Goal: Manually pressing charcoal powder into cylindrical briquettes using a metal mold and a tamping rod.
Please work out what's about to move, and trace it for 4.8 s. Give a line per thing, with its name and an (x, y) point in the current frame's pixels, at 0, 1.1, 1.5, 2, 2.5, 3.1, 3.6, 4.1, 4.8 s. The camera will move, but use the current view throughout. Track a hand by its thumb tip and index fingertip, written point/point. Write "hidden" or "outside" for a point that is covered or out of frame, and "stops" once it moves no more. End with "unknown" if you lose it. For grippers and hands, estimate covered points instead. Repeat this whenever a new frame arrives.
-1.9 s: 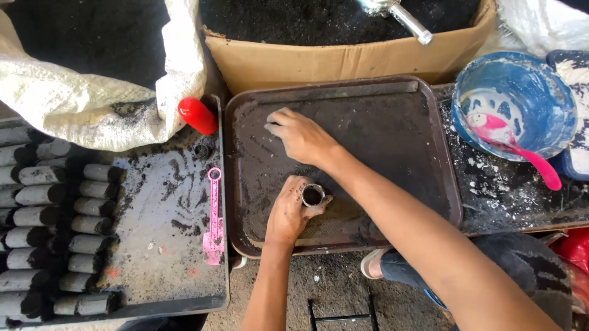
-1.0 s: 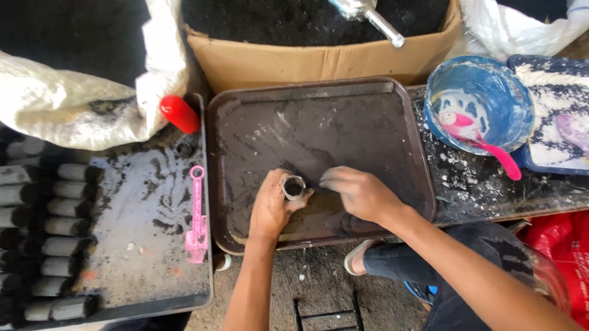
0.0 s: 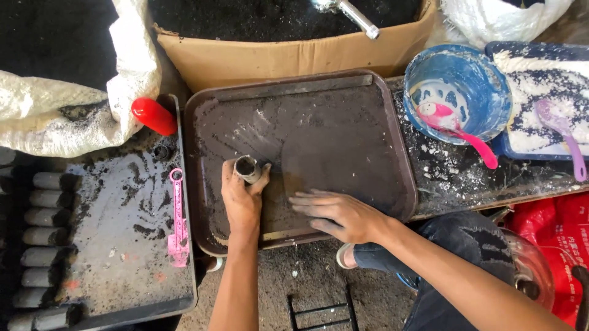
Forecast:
left hand: (270, 171)/(253, 169) (269, 171)/(252, 169) (267, 171)/(251, 170) (269, 175)/(243, 169) (269, 205)/(213, 166) (261, 235)/(238, 207) (266, 245)/(242, 222) (268, 232)/(226, 215) (272, 234)/(265, 214)
right hand: (307, 218)/(294, 208) (323, 135)/(317, 137) (326, 159)/(321, 160) (346, 205)/(346, 201) (358, 172)/(359, 153) (320, 221)/(312, 201) (340, 247)/(342, 210) (311, 214)/(324, 179) (308, 193)/(287, 191)

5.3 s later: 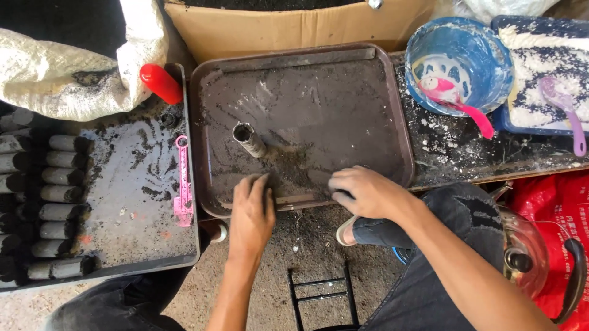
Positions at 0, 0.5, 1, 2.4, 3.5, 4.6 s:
left hand: (268, 192)/(268, 179) (264, 189)/(261, 179) (265, 184)/(266, 170) (242, 183)/(246, 170) (265, 150)/(250, 130) (263, 151)/(248, 131)
right hand: (336, 197)/(335, 200) (323, 192)/(325, 154) (286, 186)/(279, 156) (298, 194)/(281, 183) (328, 159)/(321, 159) (290, 183)/(289, 139)

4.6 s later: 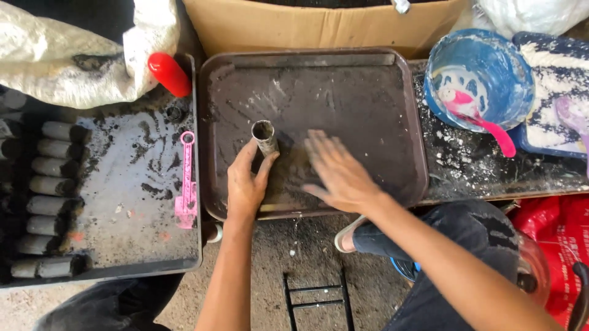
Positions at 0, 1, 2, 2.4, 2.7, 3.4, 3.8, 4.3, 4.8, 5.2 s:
left hand: (280, 153)/(265, 131) (278, 152)/(264, 131) (277, 153)/(262, 129) (277, 154)/(263, 131) (276, 152)/(263, 129) (277, 155)/(264, 135) (275, 154)/(263, 132) (270, 157)/(261, 132) (241, 99)/(236, 71) (245, 92)/(227, 72)
right hand: (304, 188)/(306, 142) (280, 164)/(282, 131) (297, 180)/(287, 159) (315, 189)/(310, 171) (299, 195)/(302, 161) (329, 185)/(327, 190) (260, 132)/(254, 130) (259, 157)/(261, 126) (260, 149)/(263, 124) (261, 144)/(265, 121)

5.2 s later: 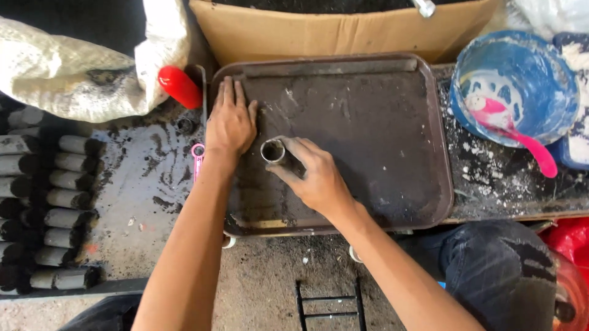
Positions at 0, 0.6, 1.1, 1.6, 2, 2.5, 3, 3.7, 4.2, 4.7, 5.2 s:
left hand: (255, 103)/(237, 82) (243, 223)/(237, 211) (294, 245)/(304, 223) (304, 174)/(272, 137) (301, 165)/(287, 143) (300, 165)/(286, 141) (298, 164)/(272, 129) (297, 165)/(270, 129) (294, 163)/(269, 129) (296, 161)/(276, 133) (295, 162)/(278, 135)
right hand: (269, 164)/(274, 140) (272, 168)/(275, 142) (270, 168)/(276, 136) (279, 169)/(285, 140) (400, 210)/(377, 157) (362, 229)/(346, 174) (327, 229)/(321, 164) (315, 188)/(305, 176) (328, 201)/(315, 189) (347, 204)/(327, 194) (361, 217)/(355, 219)

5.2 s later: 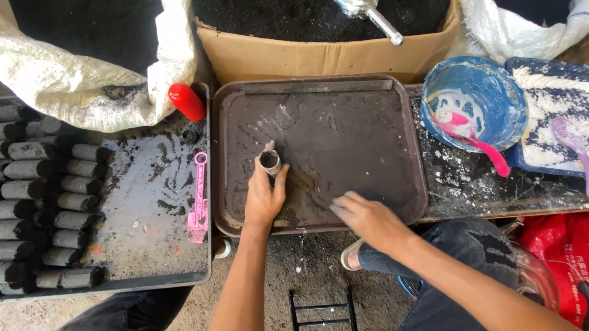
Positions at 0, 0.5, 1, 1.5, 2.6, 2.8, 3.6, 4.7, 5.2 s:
long grey tamping rod: (318, 86) (318, 86) (316, 90) (303, 120) (338, 74) (318, 69) (265, 124) (257, 99) (270, 101)
left hand: (286, 165)/(271, 143) (282, 171)/(273, 157) (282, 164)/(265, 141) (283, 169)/(267, 144) (276, 169)/(266, 151) (276, 170)/(265, 149) (276, 155)/(266, 167) (279, 151)/(261, 166) (281, 153)/(264, 165)
right hand: (345, 215)/(339, 216) (265, 157)/(260, 156) (353, 99)/(350, 84) (339, 143)/(336, 131) outside/(431, 19) outside/(305, 55) (191, 100)/(225, 140) (178, 98)/(226, 119) (197, 62)/(230, 104)

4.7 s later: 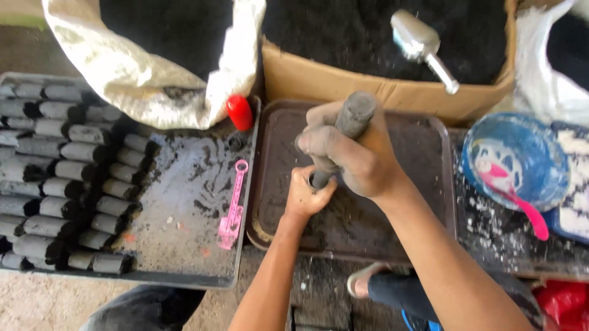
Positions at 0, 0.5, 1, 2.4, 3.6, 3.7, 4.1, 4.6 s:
long grey tamping rod: (341, 138) (349, 140) (513, 126) (371, 171) stops
small dark round cap: (236, 143) (236, 143) (236, 143) (236, 143) (236, 143) (237, 145) (363, 177) (347, 165)
left hand: (332, 181)/(312, 192) (334, 183)/(316, 192) (331, 199)/(312, 167) (280, 160)/(281, 151) (244, 153)/(237, 135) (251, 148)/(244, 131) (364, 196)/(365, 159) (330, 170)/(328, 138)
right hand: (301, 143)/(338, 167) (331, 116)/(347, 156) (462, 117)/(468, 142) (399, 237)/(397, 223) (380, 229)/(377, 217) (379, 228)/(377, 215) (387, 203)/(361, 183) (346, 173)/(348, 163)

